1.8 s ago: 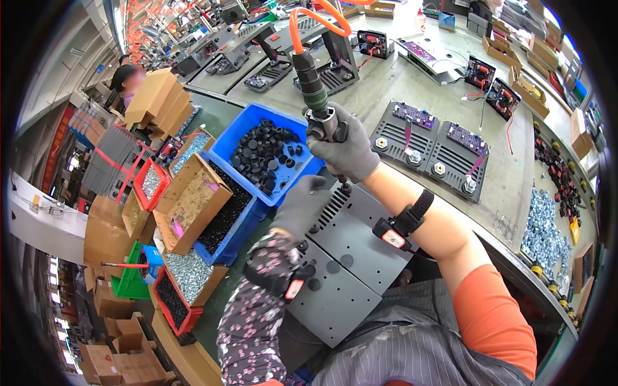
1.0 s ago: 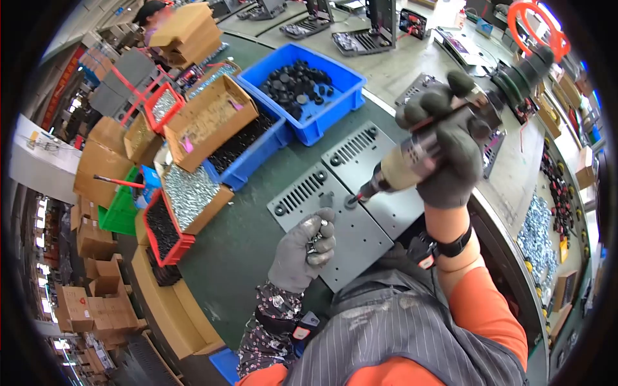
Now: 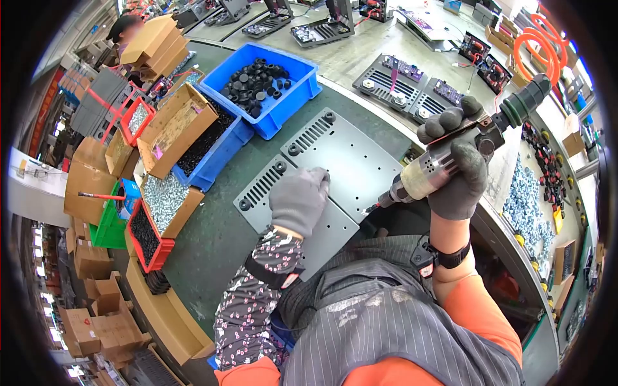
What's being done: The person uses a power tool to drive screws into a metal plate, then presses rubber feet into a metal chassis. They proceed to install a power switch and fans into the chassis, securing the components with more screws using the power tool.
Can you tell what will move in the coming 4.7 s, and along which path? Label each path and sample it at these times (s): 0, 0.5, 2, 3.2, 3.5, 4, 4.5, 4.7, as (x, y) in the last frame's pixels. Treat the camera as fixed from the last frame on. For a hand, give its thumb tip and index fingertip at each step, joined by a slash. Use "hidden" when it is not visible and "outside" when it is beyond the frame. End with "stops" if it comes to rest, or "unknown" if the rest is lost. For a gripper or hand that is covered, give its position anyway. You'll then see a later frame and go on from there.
pneumatic screwdriver: (456, 152) (484, 133) (455, 147) (452, 155) (433, 148) (374, 140) (408, 139) (413, 151)
black rubber foot: (337, 185) (355, 184) hidden (390, 170) stops
black rubber foot: (304, 189) (304, 189) (304, 189) (341, 199) (355, 210) stops
handful of silver screws: hidden hidden (311, 234) hidden hidden hidden (283, 215) (284, 233)
left hand: (329, 188)/(324, 179) (361, 193)/(355, 180) (310, 210)/(325, 204) (340, 197)/(332, 182) (357, 218)/(356, 205) (361, 216)/(350, 207) (285, 195)/(300, 190) (283, 210)/(296, 200)
right hand: (467, 149)/(461, 95) (481, 128)/(484, 92) (447, 159)/(446, 69) (440, 160)/(450, 102) (411, 157)/(421, 103) (342, 167)/(338, 127) (380, 161)/(378, 96) (381, 173)/(383, 100)

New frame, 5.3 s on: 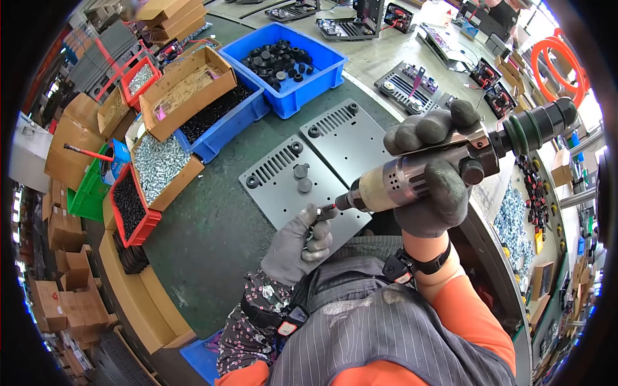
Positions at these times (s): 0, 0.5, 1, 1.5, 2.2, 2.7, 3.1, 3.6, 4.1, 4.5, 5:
pneumatic screwdriver: (444, 167) (460, 182) (467, 167) (469, 169) (415, 163) (404, 158) (458, 174) (451, 191) (452, 185) (432, 198) (373, 218)
black rubber foot: (304, 185) (304, 185) (304, 185) (337, 212) (358, 215) stops
black rubber foot: (300, 171) (300, 171) (300, 171) (300, 171) (300, 171) (300, 171) (300, 171) (300, 171) (298, 171) (299, 239) (309, 258)
handful of silver screws: (311, 232) (325, 243) hidden hidden hidden (304, 210) (307, 241) hidden hidden hidden hidden
left hand: (308, 204)/(333, 213) (322, 210)/(342, 232) (329, 214)/(319, 198) (344, 219)/(339, 212) (364, 221)/(354, 209) (307, 190)/(319, 185) (311, 211)/(327, 211) (320, 219)/(339, 229) (298, 175)/(293, 163) (300, 236)/(293, 218) (318, 265)/(309, 248)
right hand: (438, 180)/(454, 96) (461, 195)/(473, 109) (486, 164)/(484, 116) (469, 172)/(472, 120) (379, 178)/(391, 124) (369, 180)/(367, 129) (443, 194)/(464, 106) (441, 219)/(468, 116) (445, 204)/(454, 122) (406, 219)/(417, 137) (323, 253)/(337, 168)

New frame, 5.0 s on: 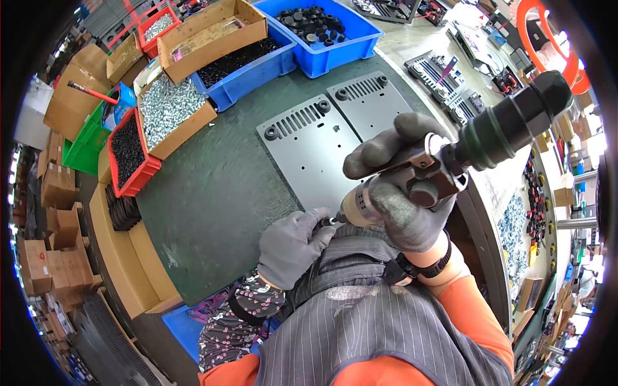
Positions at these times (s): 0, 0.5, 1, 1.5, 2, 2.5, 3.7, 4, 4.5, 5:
pneumatic screwdriver: (435, 169) (371, 157) (477, 167) (456, 157) (400, 147) (371, 247) (362, 216) (362, 218) (366, 223) (366, 223)
left hand: (333, 232)/(325, 212) (332, 230)/(318, 217) (149, 91)/(164, 89) (164, 101)/(175, 84) (381, 228)/(373, 196) (319, 204)/(325, 193) (115, 154)/(118, 152) (111, 158)/(116, 155) (107, 156)/(110, 150) (110, 158)/(117, 147)
right hand: (374, 202)/(399, 111) (317, 204)/(307, 155) (422, 202)/(435, 134) (425, 193)/(422, 124) (498, 150)/(404, 103) (350, 272)/(336, 232) (353, 237)/(330, 200) (353, 236)/(333, 204) (352, 236)/(332, 204) (351, 235)/(335, 209)

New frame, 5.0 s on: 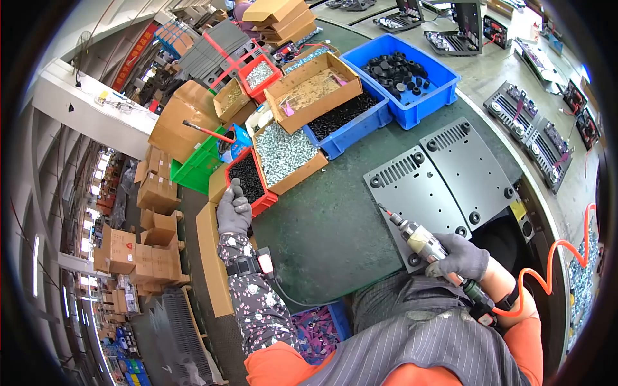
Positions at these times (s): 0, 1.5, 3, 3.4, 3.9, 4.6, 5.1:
pneumatic screwdriver: (444, 262) (516, 287) (488, 290) (486, 294) (507, 285) (535, 270) (531, 263)
grey metal chassis: (415, 201) (415, 201) (415, 201) (415, 201) (414, 215) (438, 202) (435, 200)
black rubber foot: (461, 232) (461, 232) (461, 232) (461, 232) (461, 232) (453, 202) (452, 201)
small black screw: (232, 183) hidden (412, 241) (414, 249) (441, 214) (466, 208) (460, 202)
left hand: (230, 187)/(236, 179) (414, 214)/(418, 201) (410, 226)/(416, 240) (412, 238)/(415, 242) (425, 282)/(416, 273) (449, 220)/(430, 205) (445, 218)/(431, 203)
right hand: (430, 272)/(422, 249) (492, 310)/(493, 284) (465, 321)/(458, 283) (460, 325)/(453, 287) (479, 313)/(477, 269) (504, 306)/(498, 268) (501, 300)/(495, 264)

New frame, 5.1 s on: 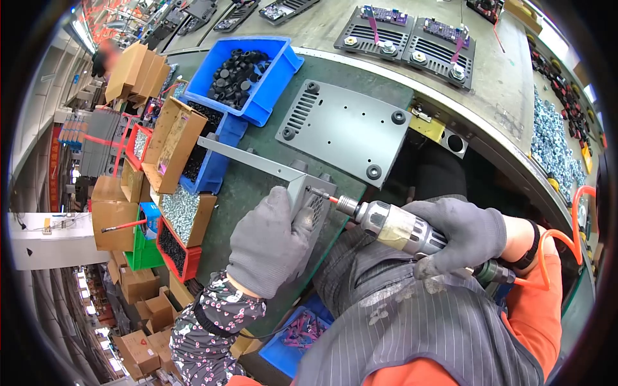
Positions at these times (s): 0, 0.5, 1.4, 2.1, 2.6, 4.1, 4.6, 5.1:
pneumatic screwdriver: (420, 237) (475, 207) (474, 128) stops
grey metal chassis: (297, 193) (292, 206) (287, 210) (274, 213) (286, 213) hidden hidden (298, 204)
grey metal chassis: (345, 130) (345, 130) (345, 130) (324, 145) (342, 132) (343, 114) stops
left hand: (308, 211)/(283, 206) (232, 244)/(227, 222) (294, 269)/(273, 258) (304, 280)/(267, 262) (311, 273)/(301, 267) unknown
right hand: (424, 271)/(401, 228) (476, 242)/(463, 208) (421, 166)/(404, 182) (459, 173)/(458, 125) (412, 133)/(396, 85) unknown

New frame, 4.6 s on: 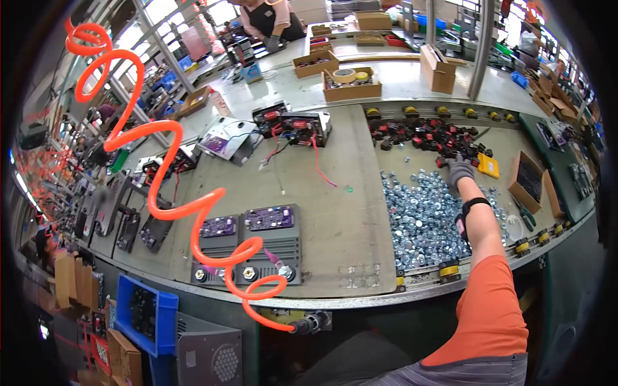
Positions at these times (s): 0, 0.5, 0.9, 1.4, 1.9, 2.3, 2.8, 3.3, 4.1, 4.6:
grey metal chassis: (208, 355) (208, 355) (208, 355) (208, 355) (208, 355) (222, 350) (218, 351) (204, 338) stops
red and black power switch: hidden hidden outside (242, 373) (213, 359) (193, 348) (192, 347) (188, 356) stops

